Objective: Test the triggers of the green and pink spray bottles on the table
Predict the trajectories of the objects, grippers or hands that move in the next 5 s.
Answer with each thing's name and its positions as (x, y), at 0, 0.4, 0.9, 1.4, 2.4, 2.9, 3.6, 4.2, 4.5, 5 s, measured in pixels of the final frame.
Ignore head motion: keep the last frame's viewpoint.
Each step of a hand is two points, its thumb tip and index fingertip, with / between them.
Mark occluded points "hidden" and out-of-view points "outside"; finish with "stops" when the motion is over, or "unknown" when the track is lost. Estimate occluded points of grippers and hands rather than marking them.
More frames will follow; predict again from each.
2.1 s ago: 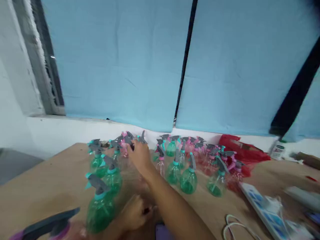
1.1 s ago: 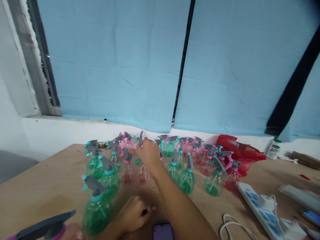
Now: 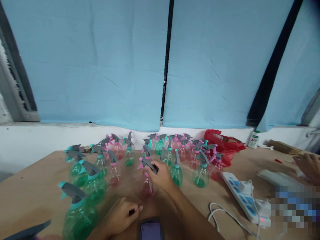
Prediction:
pink spray bottle: (147, 180) (148, 181) (150, 186) (151, 186) (149, 185) (150, 183) (134, 168) stops
pink spray bottle: (145, 157) (145, 157) (145, 157) (145, 157) (145, 157) (145, 157) (145, 157) (145, 157) (148, 157) (159, 175)
right hand: (148, 167)/(149, 170) (144, 171)/(145, 166) (145, 176)/(142, 174) (145, 175)/(143, 175) (145, 175)/(142, 175) (144, 172)/(142, 168) (129, 161)/(133, 154) (143, 153)/(142, 148) (147, 151)/(146, 144) (151, 163)/(150, 158)

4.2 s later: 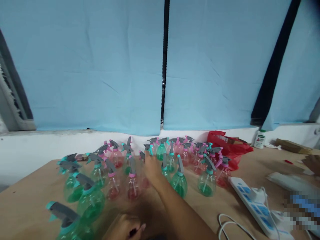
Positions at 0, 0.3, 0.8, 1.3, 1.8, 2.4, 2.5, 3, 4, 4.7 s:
pink spray bottle: (145, 172) (147, 171) (162, 198) (153, 200) (154, 204) (154, 201) (153, 201) (152, 203) (150, 183) (146, 175)
left hand: (146, 224)/(133, 239) (147, 225)/outside (145, 222)/(132, 238) (145, 223)/(132, 238) (145, 226)/outside (133, 204)/(139, 207) (133, 203)/(139, 201) (134, 200)/(138, 194) (138, 204)/(127, 220) (141, 209)/(131, 227)
right hand: (143, 160)/(142, 154) (147, 158)/(146, 151) (153, 173)/(151, 167) (148, 185)/(143, 180) (147, 188)/(145, 189) (149, 188)/(146, 188) (149, 188)/(146, 188) (148, 189)/(144, 187) (146, 176)/(147, 166) (143, 167)/(150, 156)

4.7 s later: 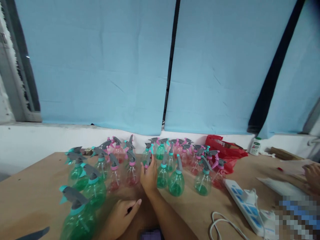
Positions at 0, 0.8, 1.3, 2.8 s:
small green spray bottle: (162, 172) (162, 172) (162, 178) (159, 189)
right hand: (144, 163)/(151, 154) (158, 156)/(164, 144) (164, 164)/(163, 151) (153, 175)/(150, 175)

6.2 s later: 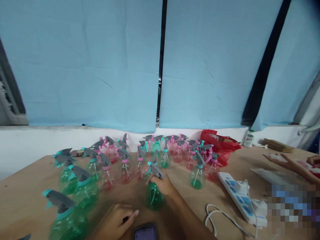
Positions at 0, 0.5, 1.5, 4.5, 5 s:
round green spray bottle: (155, 189) (156, 190) (157, 191) (177, 173) (178, 173)
right hand: (149, 180)/(144, 175) (152, 178)/(148, 173) (152, 177)/(149, 173) (176, 162)/(187, 156) (157, 178)/(156, 165)

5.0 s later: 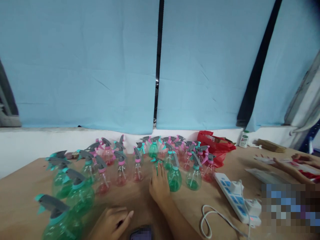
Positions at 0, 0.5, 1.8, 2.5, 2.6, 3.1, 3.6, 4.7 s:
small green spray bottle: (159, 167) (158, 168) (150, 171) (148, 176) (149, 177) (150, 182) (153, 185) (154, 187)
right hand: (154, 180)/(153, 167) (152, 174)/(152, 169) (144, 183)/(157, 167) (143, 187)/(153, 169) (142, 188)/(154, 169) (147, 176)/(152, 169) (152, 176)/(155, 165) (152, 176)/(149, 169)

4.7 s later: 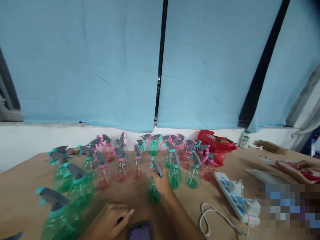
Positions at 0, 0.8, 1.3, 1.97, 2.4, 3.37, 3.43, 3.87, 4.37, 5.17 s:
pink spray bottle: (138, 163) (138, 163) (138, 163) (138, 163) (138, 163) (143, 178) (145, 178) (149, 180) (147, 183) (147, 185)
small green spray bottle: (155, 183) (156, 183) (157, 182) (153, 168) (147, 161) stops
left hand: (133, 211)/(121, 226) (132, 211)/(120, 225) (132, 211)/(120, 225) (132, 212)/(120, 226) (131, 210)/(119, 225) (130, 206)/(117, 221) (130, 206)/(117, 221) (130, 206)/(118, 222) (130, 206)/(118, 222) (126, 207)/(117, 222)
right hand: (152, 173)/(149, 166) (152, 173)/(149, 168) (153, 172)/(151, 171) (151, 175)/(157, 160) (149, 180)/(148, 167) (144, 170)/(144, 171) (145, 170)/(147, 172) (145, 170)/(150, 164) (144, 171)/(140, 168) (143, 175)/(138, 167)

